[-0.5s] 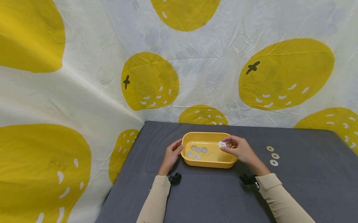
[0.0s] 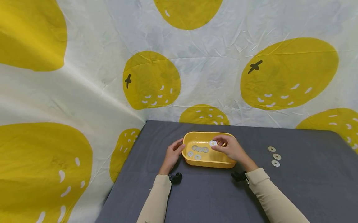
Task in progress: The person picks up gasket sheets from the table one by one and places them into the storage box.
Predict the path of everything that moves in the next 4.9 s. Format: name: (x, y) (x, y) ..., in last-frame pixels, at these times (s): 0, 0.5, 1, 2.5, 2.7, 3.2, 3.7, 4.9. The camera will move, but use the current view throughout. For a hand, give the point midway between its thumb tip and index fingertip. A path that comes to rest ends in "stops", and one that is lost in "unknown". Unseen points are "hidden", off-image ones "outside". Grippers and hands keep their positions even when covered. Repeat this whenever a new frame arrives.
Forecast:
silver metal ring gasket: (213, 144) (207, 147) (206, 150) (206, 155) stops
right hand: (216, 145) (210, 148) (209, 152) (233, 140) (245, 140) (270, 144) (279, 151) (283, 156)

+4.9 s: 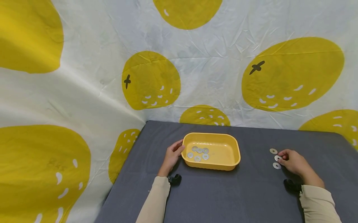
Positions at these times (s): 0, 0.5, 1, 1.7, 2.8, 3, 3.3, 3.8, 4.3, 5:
silver metal ring gasket: (278, 159) (278, 158) (279, 159) (277, 152) (260, 148) (257, 149) (253, 149) (246, 150) (240, 150) (231, 146)
right hand: (285, 159) (283, 158) (282, 159) (280, 154) (263, 150) (261, 150) (257, 151) (249, 152) (243, 152) (234, 149)

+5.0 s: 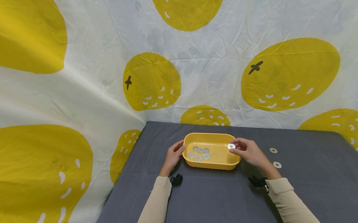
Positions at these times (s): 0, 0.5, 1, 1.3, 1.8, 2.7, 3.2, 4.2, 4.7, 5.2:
silver metal ring gasket: (231, 146) (222, 144) (214, 143) (212, 144) (212, 147) (213, 150) stops
right hand: (234, 148) (224, 145) (217, 144) (215, 145) (213, 147) (216, 147) (233, 141) (277, 148) (278, 149) (280, 150)

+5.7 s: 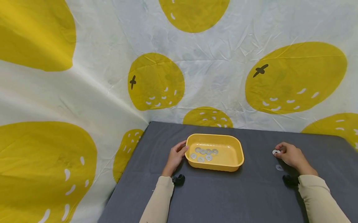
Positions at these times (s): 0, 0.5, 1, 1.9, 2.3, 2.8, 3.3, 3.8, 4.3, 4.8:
silver metal ring gasket: (276, 152) (277, 154) (277, 155) (264, 147) (255, 144) (247, 143) (238, 142) (229, 143) (223, 145) (218, 152)
right hand: (281, 153) (280, 154) (282, 156) (265, 148) (257, 145) (249, 144) (241, 144) (232, 145) (226, 146) (221, 153)

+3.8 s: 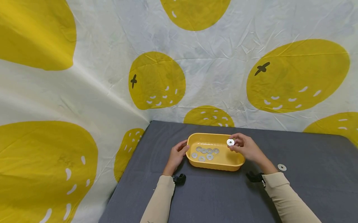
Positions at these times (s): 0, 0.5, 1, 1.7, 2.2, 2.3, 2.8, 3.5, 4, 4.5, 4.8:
silver metal ring gasket: (230, 142) (224, 144) (219, 151) (219, 159) stops
right hand: (234, 144) (227, 145) (222, 152) (222, 157) (228, 147) (234, 145) (269, 150) (286, 164) (286, 167) (286, 167) (284, 165)

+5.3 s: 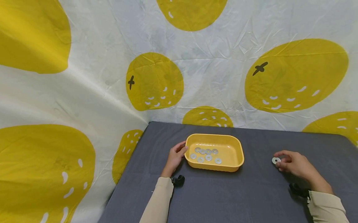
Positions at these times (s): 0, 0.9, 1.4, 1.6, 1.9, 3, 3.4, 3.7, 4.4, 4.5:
silver metal ring gasket: (276, 160) (266, 155) (261, 151) (259, 150) (254, 149) (235, 146) (229, 144) (224, 145) (220, 152) (221, 153)
right hand: (281, 161) (270, 156) (265, 153) (264, 151) (259, 150) (240, 146) (233, 144) (228, 145) (223, 152) (223, 152)

